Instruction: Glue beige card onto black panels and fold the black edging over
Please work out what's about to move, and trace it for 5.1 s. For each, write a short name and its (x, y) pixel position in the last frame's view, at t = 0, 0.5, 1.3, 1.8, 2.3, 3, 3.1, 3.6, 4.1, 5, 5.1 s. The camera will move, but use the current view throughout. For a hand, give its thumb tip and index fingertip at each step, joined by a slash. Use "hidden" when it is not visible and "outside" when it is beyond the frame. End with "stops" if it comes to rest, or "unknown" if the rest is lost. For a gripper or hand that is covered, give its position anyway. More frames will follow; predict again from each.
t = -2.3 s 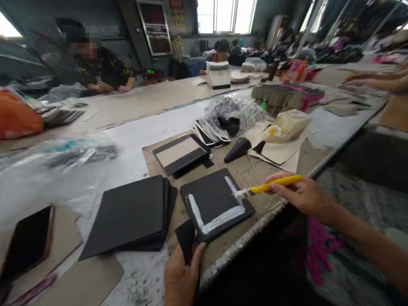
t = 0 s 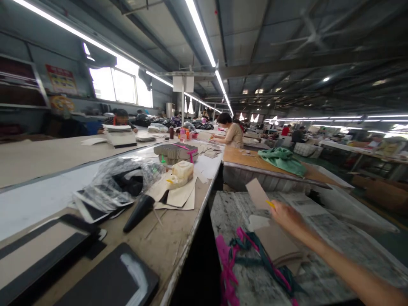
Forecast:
yellow glue brush: (271, 205) (191, 289) (135, 252) (142, 261) (148, 259) (147, 257) (146, 258) (147, 259) (148, 258) (145, 261) (148, 257)
beige card: (258, 195) outside outside outside outside outside outside outside outside outside outside
right hand: (274, 208)/(273, 210) (180, 285)/(152, 288) (118, 272)/(135, 273) (137, 267)/(145, 267) (141, 267)/(148, 267) (141, 265)/(147, 265) (141, 264)/(147, 266) (141, 266)/(147, 265) (143, 266)/(150, 265) stops

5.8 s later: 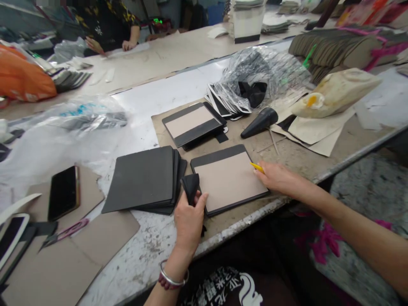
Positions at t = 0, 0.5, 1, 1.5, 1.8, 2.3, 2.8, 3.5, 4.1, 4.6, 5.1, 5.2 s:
yellow glue brush: (258, 167) (257, 168) (256, 169) (243, 152) (223, 175) (252, 161) (241, 187) (256, 195) (309, 186) (266, 175) (314, 163) (320, 175)
bunch of black edging strips: (191, 187) (197, 189) (209, 199) (211, 196) (209, 198) (210, 198) (206, 225) (213, 231) (214, 231) (215, 232) (213, 227) (214, 229)
left hand: (205, 192)/(197, 193) (204, 194)/(199, 193) (210, 199)/(201, 184) (209, 200)/(203, 184) (209, 197)/(201, 184) (204, 200)/(201, 185) (193, 225)/(203, 213) (199, 233)/(209, 215) (197, 232)/(209, 216) stops
right hand: (255, 171)/(257, 172) (255, 171)/(257, 172) (257, 172)/(258, 174) (238, 154)/(243, 159) (223, 170)/(221, 170) (250, 160)/(252, 161) (250, 173)/(246, 177) (256, 182)/(261, 185) (308, 177)/(309, 177) (259, 176)/(263, 180) (294, 161)/(286, 170) (310, 157)/(295, 167)

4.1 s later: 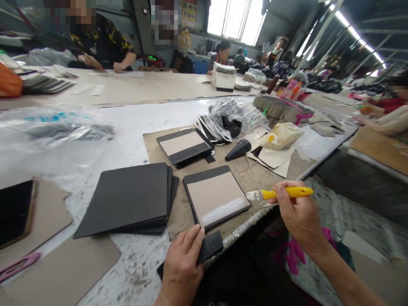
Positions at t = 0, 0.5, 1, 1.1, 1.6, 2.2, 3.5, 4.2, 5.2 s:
yellow glue brush: (279, 194) (248, 191) (279, 179) (284, 185) (255, 194) (235, 226) (253, 198) stops
bunch of black edging strips: (209, 247) (210, 247) (207, 243) (208, 244) (208, 245) (213, 243) (188, 209) stops
left hand: (190, 252)/(204, 230) (192, 246)/(207, 231) (190, 249)/(204, 231) (190, 248)/(204, 231) (191, 248)/(204, 231) (227, 249)/(228, 276) (203, 215)/(197, 223) stops
right hand: (278, 187)/(278, 189) (243, 192)/(245, 196) (268, 177)/(263, 184) (277, 173)/(269, 181) (253, 181)/(245, 190) (216, 232)/(224, 234) (243, 202)/(248, 205) stops

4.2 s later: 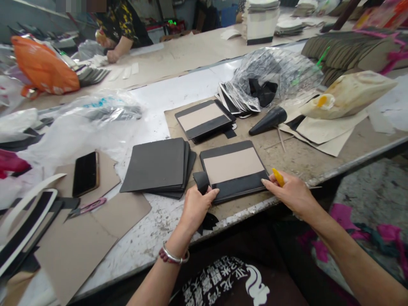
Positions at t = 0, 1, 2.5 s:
yellow glue brush: (279, 178) (278, 177) (271, 171)
right hand: (264, 180)/(271, 184) (265, 180)/(271, 184) (263, 175)/(270, 175)

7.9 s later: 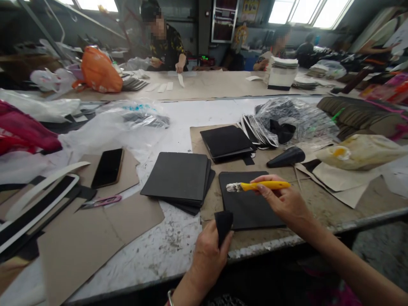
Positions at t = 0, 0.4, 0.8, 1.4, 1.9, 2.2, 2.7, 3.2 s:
yellow glue brush: (258, 186) (249, 182) (272, 219) (329, 217) (304, 189) (315, 194) (329, 224) (329, 228)
bunch of black edging strips: (223, 226) (238, 240) (238, 242) (233, 238) (234, 234) stops
left hand: (228, 232)/(232, 225) (218, 244)/(235, 228) (218, 242)/(233, 231) (222, 236)/(233, 230) (220, 234)/(232, 225) (224, 232)/(233, 224) stops
right hand: (258, 186)/(254, 184) (251, 182)/(248, 181) (273, 214)/(268, 218) (330, 210)/(323, 214) (307, 191)/(301, 189) (319, 198)/(310, 196) (335, 223)/(322, 219) (330, 228)/(318, 223)

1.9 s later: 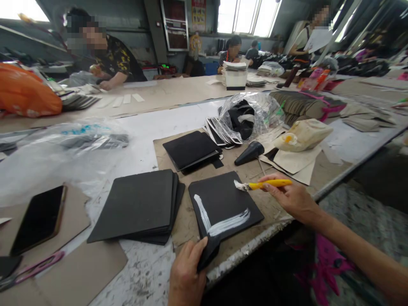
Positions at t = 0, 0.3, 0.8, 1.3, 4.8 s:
yellow glue brush: (263, 184) (271, 188) (286, 215) (286, 219) hidden
bunch of black edging strips: (210, 251) (208, 252) (209, 252) (209, 252) (180, 256)
left hand: (196, 256)/(206, 241) (199, 253)/(207, 241) (200, 252)/(207, 242) (198, 253)/(207, 241) (189, 256)/(201, 269)
right hand: (265, 186)/(261, 184) (274, 192)/(268, 190) (289, 214)/(281, 211) (286, 221)/(278, 217) unknown

